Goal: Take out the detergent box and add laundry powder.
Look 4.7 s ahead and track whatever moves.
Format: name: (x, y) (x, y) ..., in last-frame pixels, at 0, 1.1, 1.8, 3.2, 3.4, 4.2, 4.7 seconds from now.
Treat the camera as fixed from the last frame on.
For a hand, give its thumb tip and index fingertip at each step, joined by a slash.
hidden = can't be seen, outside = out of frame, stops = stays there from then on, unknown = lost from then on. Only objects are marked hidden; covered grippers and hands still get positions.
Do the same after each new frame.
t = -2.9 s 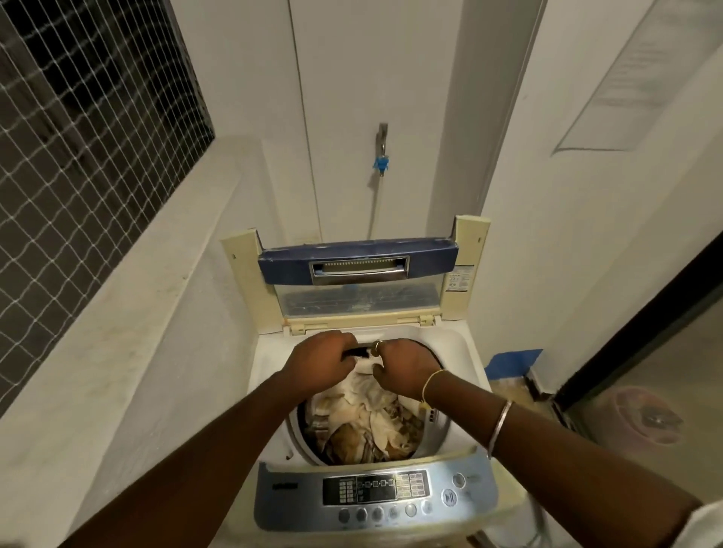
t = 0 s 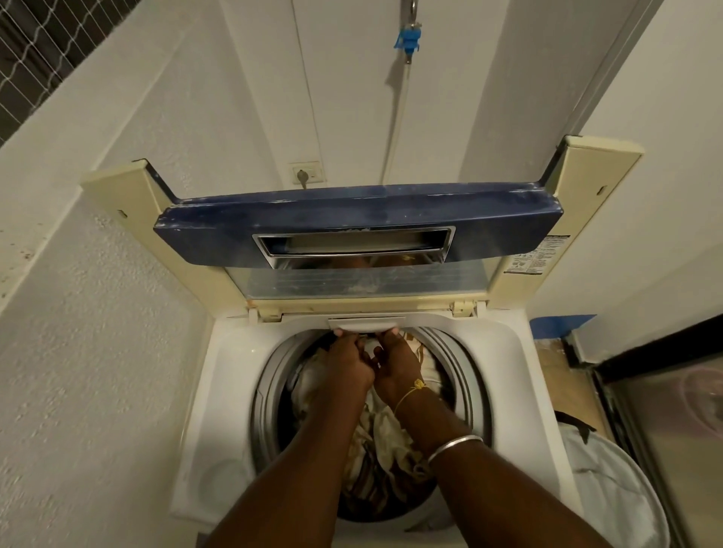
left hand: (360, 331)/(366, 330) (353, 359)/(361, 356) (335, 336)/(346, 338) unknown
right hand: (384, 329)/(378, 327) (399, 330)/(385, 336) (397, 338)/(389, 338) (397, 336)/(390, 351) (396, 335)/(389, 351) stops

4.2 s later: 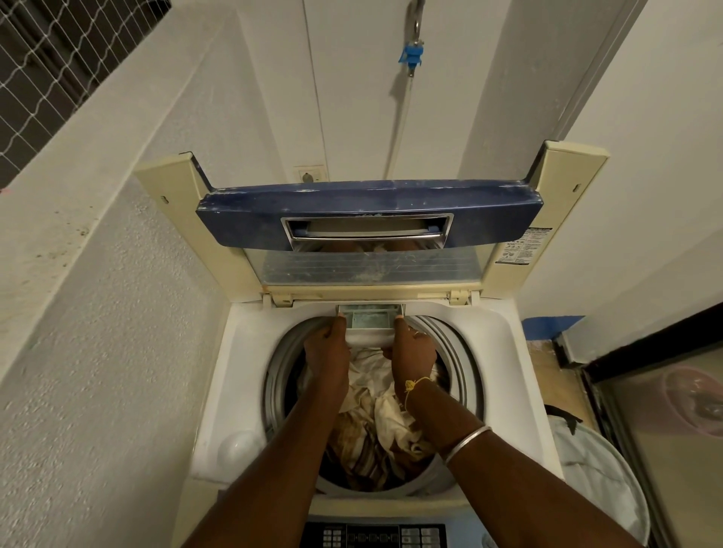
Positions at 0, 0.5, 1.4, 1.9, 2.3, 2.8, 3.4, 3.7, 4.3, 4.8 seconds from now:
white plastic detergent drawer: (371, 321) (370, 320) (377, 340) (332, 329) (221, 324) outside outside outside outside outside
left hand: (341, 315)/(352, 330) (341, 316)/(348, 329) (349, 337)/(352, 335) (297, 336)/(298, 316) (170, 345)/(168, 324) outside outside outside outside unknown
right hand: (397, 316)/(390, 337) (395, 316)/(386, 334) (403, 346)/(393, 354) (362, 331)/(357, 321) (263, 314)/(259, 309) (34, 264)/(52, 307) outside outside outside outside

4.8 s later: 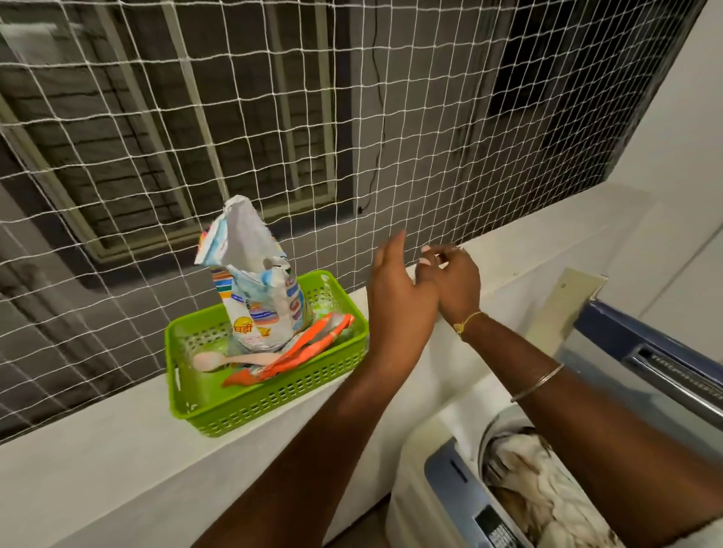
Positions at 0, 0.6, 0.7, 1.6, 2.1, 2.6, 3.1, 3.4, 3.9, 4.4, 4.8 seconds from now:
white plastic spoon: hidden hidden hidden hidden hidden hidden (259, 268) (279, 252) (269, 253) (266, 259) (264, 264)
printed laundry powder bag: (255, 282) (255, 282) (255, 282) (254, 294) (259, 294) (256, 295) (261, 294) (263, 290) (262, 287) (259, 299) (261, 292)
left hand: (419, 256)/(399, 225) (230, 178)/(223, 139) (213, 187)/(209, 145) (211, 239)/(219, 207) (217, 243)/(223, 214) (216, 247)/(222, 220) (219, 246)/(225, 220) (216, 242)/(221, 218) (217, 237)/(222, 215) stops
right hand: (423, 246)/(422, 258) (249, 188)/(248, 189) (233, 210)/(230, 215) (263, 260)/(259, 236) (271, 252)/(270, 260) (279, 266)/(272, 248) (276, 260)/(270, 260) (302, 239)/(296, 237) (278, 236)/(286, 240) (255, 264)/(257, 266) (268, 246)/(277, 257)

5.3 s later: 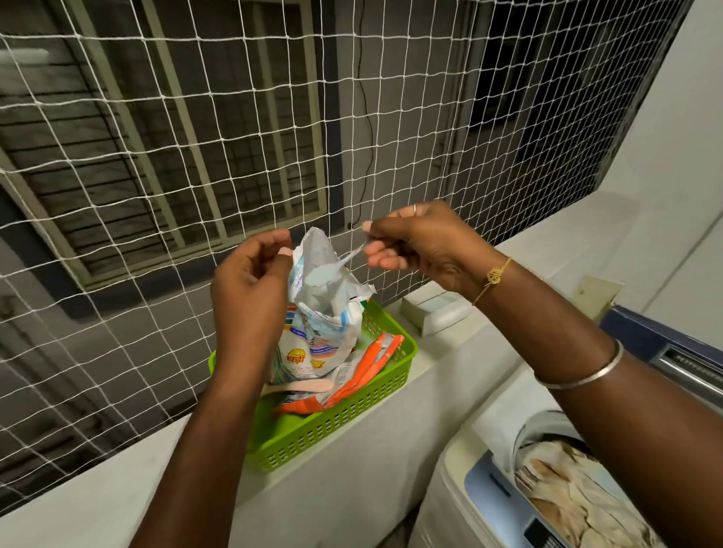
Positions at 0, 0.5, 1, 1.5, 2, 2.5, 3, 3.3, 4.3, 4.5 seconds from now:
white plastic spoon: (336, 267) (351, 247) (405, 226) (447, 272) (443, 296) (449, 291) (404, 233) (349, 239) (333, 293) (329, 303)
printed laundry powder bag: (316, 313) (320, 315) (323, 310) (324, 306) (324, 306) (324, 306) (323, 306) (321, 308) (320, 327) (327, 324)
left hand: (282, 252)/(287, 232) (289, 245)/(295, 225) (300, 232)/(305, 210) (300, 235)/(307, 215) (297, 237)/(305, 216) (297, 236)/(306, 216) (295, 241)/(306, 220) (292, 242)/(305, 222) (309, 257)/(316, 235) (309, 255)/(320, 233)
right hand: (365, 231)/(368, 242) (394, 209)/(391, 222) (446, 199)/(443, 210) (476, 255)/(472, 265) (464, 273)/(467, 283) (470, 265)/(469, 269) (444, 200)/(441, 214) (390, 191)/(390, 208) (319, 304)/(330, 302) (337, 284)/(344, 290)

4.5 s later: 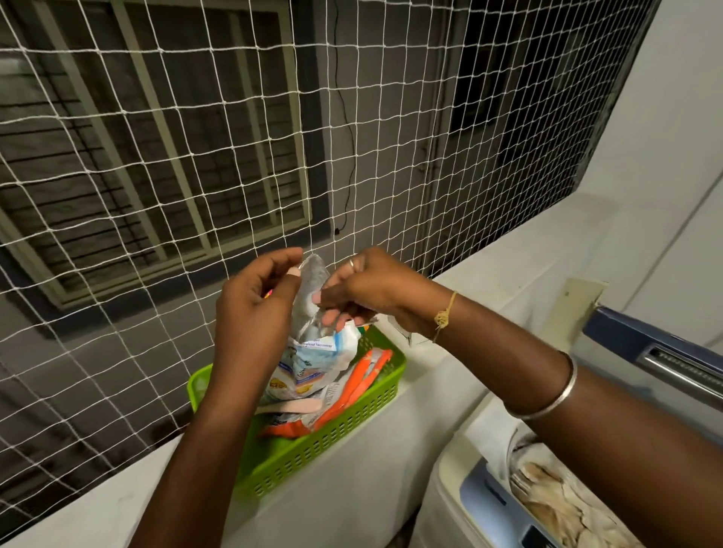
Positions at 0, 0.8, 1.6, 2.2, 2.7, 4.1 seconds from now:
white plastic spoon: (313, 320) (337, 290) (400, 245) (439, 282) (445, 301) (446, 302)
left hand: (289, 271)/(300, 248) (282, 237)/(301, 231) (297, 225)/(311, 215) (334, 217)/(346, 212) (333, 217)/(346, 212) (328, 218)/(346, 209)
right hand: (320, 299)/(327, 305) (373, 253)/(377, 261) (444, 212)/(439, 223) (467, 263)/(465, 272) (470, 282)/(469, 292) (471, 292)/(463, 286)

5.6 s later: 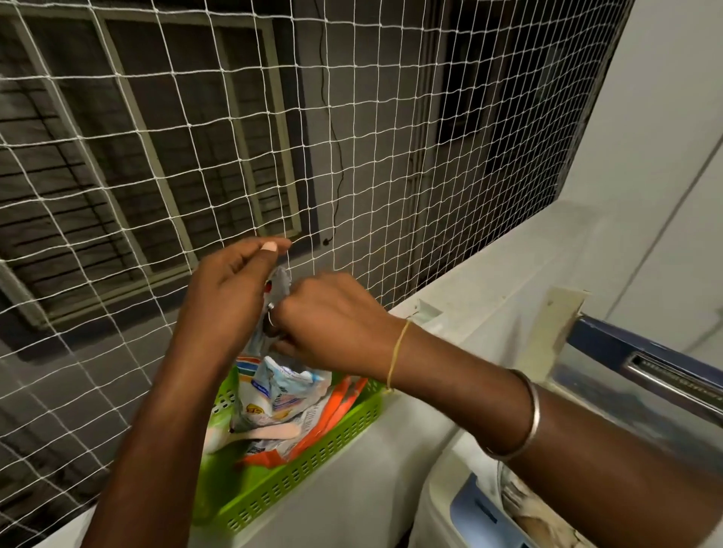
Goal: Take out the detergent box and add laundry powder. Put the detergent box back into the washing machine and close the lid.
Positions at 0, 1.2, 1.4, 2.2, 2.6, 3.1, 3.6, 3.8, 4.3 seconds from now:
white plastic detergent drawer: (418, 312) (437, 318) (432, 320) (437, 327) (512, 350) (628, 439) (639, 481) (629, 480) (614, 481)
left hand: (266, 243)/(290, 236) (418, 305)/(391, 293) (412, 310)/(379, 302) (416, 332)/(397, 312) (489, 352)/(470, 327) (611, 444)/(590, 400) (623, 487)/(625, 457) (613, 482)/(612, 458) (597, 476)/(598, 449)
right hand: (277, 341)/(281, 328) (439, 293)/(446, 302) (437, 296)/(442, 309) (469, 307)/(471, 326) (548, 357)/(549, 359) (669, 475)/(680, 455) (685, 525)/(690, 505) (670, 520)/(677, 503) (650, 515)/(652, 511)

